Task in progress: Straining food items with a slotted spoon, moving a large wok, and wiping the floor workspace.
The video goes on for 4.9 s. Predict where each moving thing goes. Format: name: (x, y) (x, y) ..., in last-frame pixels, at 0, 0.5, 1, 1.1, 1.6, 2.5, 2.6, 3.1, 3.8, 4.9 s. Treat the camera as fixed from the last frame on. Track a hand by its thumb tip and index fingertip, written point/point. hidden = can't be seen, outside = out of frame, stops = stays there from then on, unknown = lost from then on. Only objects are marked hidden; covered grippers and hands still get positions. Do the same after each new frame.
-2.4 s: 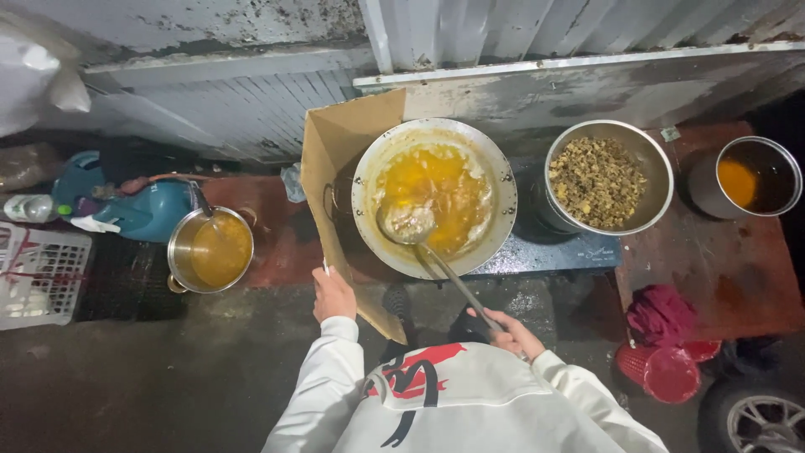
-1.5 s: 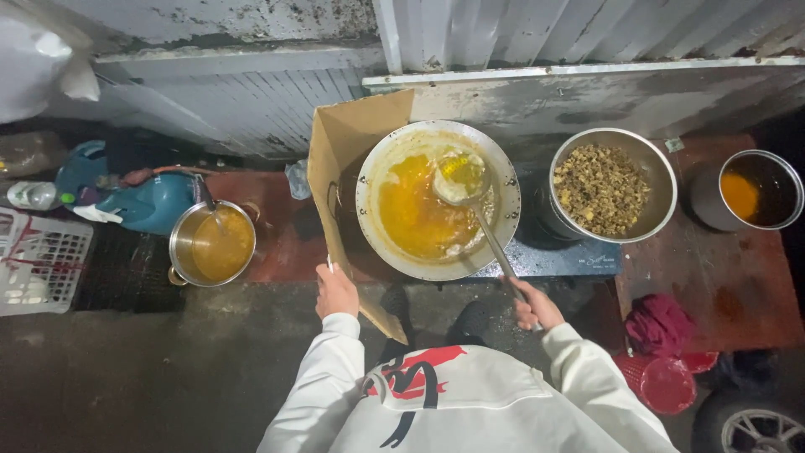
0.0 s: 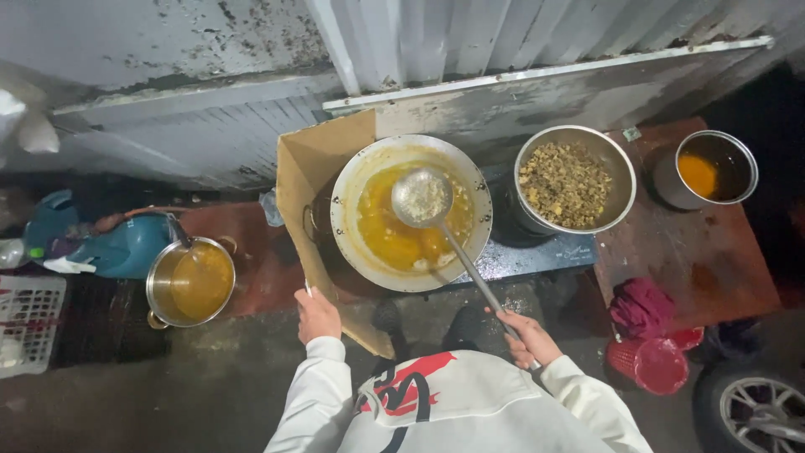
metal slotted spoon: (458, 249) (477, 257) (553, 255) (591, 258) (624, 246) (615, 243) (625, 259) (632, 253) (604, 253) (632, 239)
white paper tissue: (308, 288) (307, 289) (307, 286) (308, 287) (308, 287) (304, 286) (306, 286) (303, 294) (313, 302) (314, 305)
left hand: (316, 292)/(310, 298) (315, 291)/(309, 298) (315, 289)/(308, 296) (316, 290)/(308, 297) (316, 290)/(309, 298) (313, 288)/(305, 296) (313, 288)/(306, 296) (313, 289)/(301, 301) (326, 306)/(308, 313) (326, 307)/(317, 310)
right hand: (505, 313)/(487, 310) (520, 334)/(502, 324) (604, 350)/(568, 336) (617, 351)/(590, 333) (629, 343)/(637, 325) (646, 347)/(658, 313) (664, 370)/(676, 339) (642, 374)/(642, 367) (611, 362)/(617, 363) (594, 347)/(587, 363)

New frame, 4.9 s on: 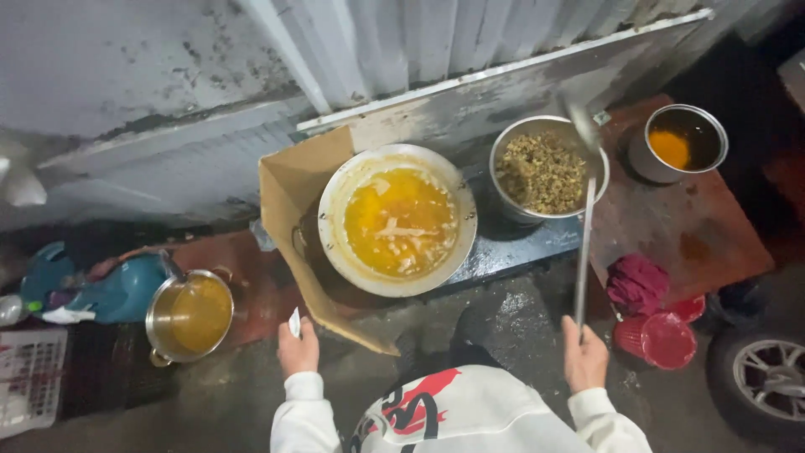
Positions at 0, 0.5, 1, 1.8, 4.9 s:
metal slotted spoon: (589, 214) (576, 205) (585, 199) (578, 224) (604, 204)
white paper tissue: (294, 323) (299, 321) (290, 312) (372, 292) (548, 373)
left hand: (306, 323)/(299, 327) (308, 320)/(303, 327) (302, 313)/(297, 319) (368, 295)/(374, 314) (557, 361)/(555, 377)
right hand: (567, 325)/(565, 342) (555, 326)/(552, 349) (565, 328)/(562, 344) (559, 318)/(540, 340) outside

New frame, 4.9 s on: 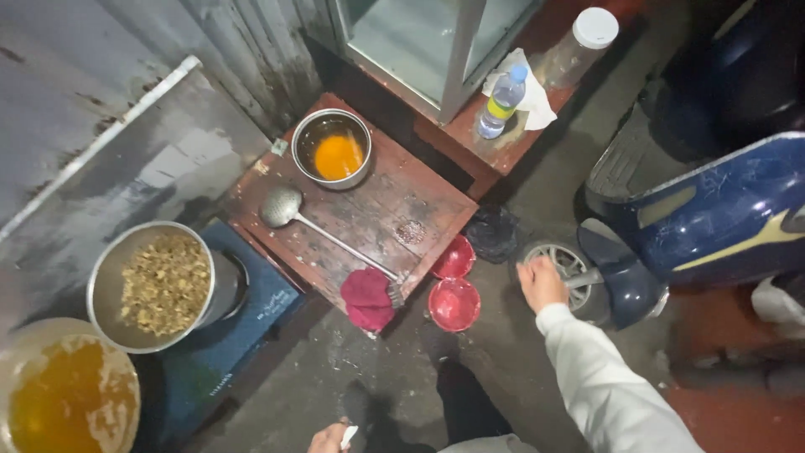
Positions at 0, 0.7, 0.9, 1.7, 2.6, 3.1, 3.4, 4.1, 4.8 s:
magenta cloth: (367, 298) (367, 298) (367, 298) (370, 290) (423, 241) (322, 223) (271, 232) (167, 215) hidden
grey striped cloth: (395, 294) (395, 294) hidden hidden (403, 286) (356, 321) (252, 368) (186, 362) (152, 366)
white paper tissue: (348, 435) (362, 427) outside (396, 449) (340, 266) stops
left hand: (342, 423)/(352, 438) (372, 444)/(362, 425) outside/(330, 449) (394, 451)/outside (397, 303)/(387, 299) (346, 343)/(342, 332) (247, 394)/(238, 393) (180, 367)/(170, 365) (129, 364)/(138, 362)
right hand: (521, 269)/(530, 277) (394, 305)/(390, 304) (318, 436)/(324, 452) (387, 313)/(390, 287) (458, 231)/(457, 235) (358, 211)/(350, 205) (300, 211)/(293, 201) (185, 219)/(180, 200) (169, 221)/(191, 219)

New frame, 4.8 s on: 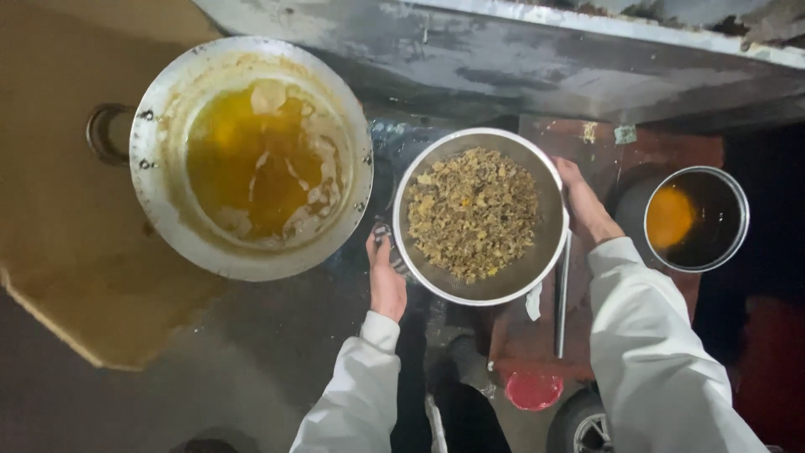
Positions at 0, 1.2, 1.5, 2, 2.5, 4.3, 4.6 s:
metal colander of fried bits: (481, 216) (396, 435) (408, 359) (420, 314) (416, 320) (383, 433) (394, 433)
magenta cloth: hidden (461, 389) (462, 336) (468, 299) (465, 337) hidden hidden
grey striped cloth: (390, 249) (320, 423) (345, 362) (367, 307) (354, 315) (353, 406) (361, 411)
left hand: (382, 229)/(376, 216) (314, 420)/(325, 404) (343, 348)/(352, 341) (364, 299)/(365, 301) (346, 312)/(346, 305) (337, 392)/(352, 381) (342, 392)/(346, 372)
right hand: (558, 153)/(552, 156) (472, 397)/(459, 380) (470, 345)/(462, 333) (469, 305)/(470, 301) (470, 316)/(478, 319) unknown

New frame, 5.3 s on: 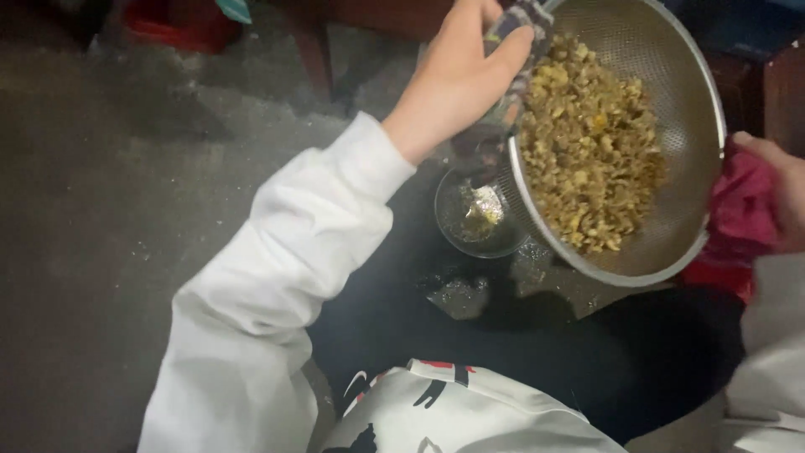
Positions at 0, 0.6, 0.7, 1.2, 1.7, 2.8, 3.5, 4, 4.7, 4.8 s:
metal colander of fried bits: (616, 141) (539, 157) (531, 161) (513, 187) (509, 195) (515, 182) (521, 176) (532, 169) (526, 177) (526, 173)
magenta cloth: (742, 208) (627, 210) (626, 211) (603, 230) (584, 236) (595, 225) (602, 217) (611, 222) (603, 223) (603, 217)
grey striped cloth: (516, 63) (438, 99) (425, 106) (413, 134) (429, 150) (425, 145) (423, 138) stops
left hand: (523, 41)/(502, 36) (453, 74)/(434, 81) (447, 77)/(428, 82) (426, 124)/(416, 125) (437, 136)/(428, 135) (428, 145)/(420, 142) (429, 146)/(421, 144) (432, 141)/(420, 136) stops
right hand: (743, 140)/(711, 164) (644, 150)/(629, 166) (646, 150)/(631, 167) (610, 183)/(607, 186) (599, 195)/(602, 195) (603, 197)/(607, 194) (618, 194)/(621, 191) (631, 200)/(631, 198) (629, 192)/(628, 191) (626, 190)/(625, 190)

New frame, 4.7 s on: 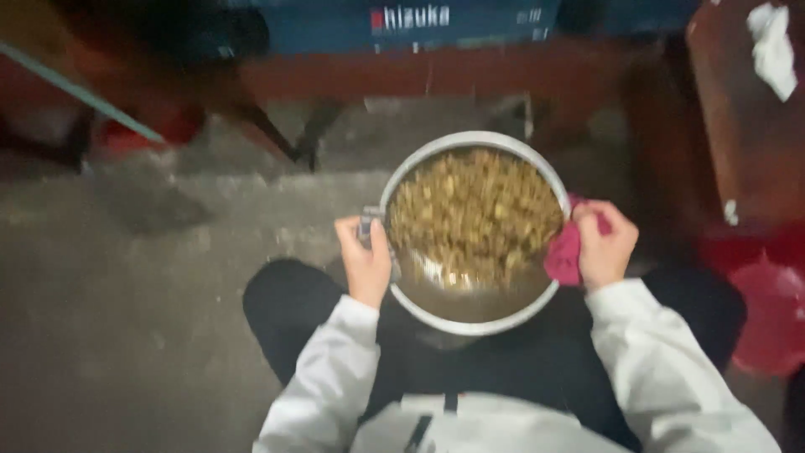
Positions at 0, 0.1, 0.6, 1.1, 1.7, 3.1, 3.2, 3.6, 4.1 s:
metal colander of fried bits: (474, 233) (473, 230) (486, 223) (482, 237) (476, 248) (501, 216) (531, 192) (514, 202) (486, 229)
magenta cloth: (567, 249) (565, 243) (581, 248) (573, 249) (570, 258) (650, 210) (704, 194) (673, 209) (600, 246)
grey striped cloth: (372, 233) (371, 227) (376, 230) (381, 234) (378, 246) (344, 214) (339, 190) (358, 229) hidden
left hand: (377, 227)/(365, 226) (377, 228)/(367, 225) (381, 231)/(367, 232) (385, 233)/(374, 233) (381, 238)/(369, 239) (351, 222)/(338, 219) (345, 204)/(328, 199) (337, 198)/(311, 172) (368, 191)/(354, 182)
right hand: (579, 214)/(578, 213) (576, 213)/(575, 213) (594, 217)/(590, 215) (584, 216)/(584, 216) (579, 218)/(578, 221) (655, 165)/(652, 165) (683, 143)/(687, 151) (640, 149)/(620, 145) (621, 193)/(607, 199)

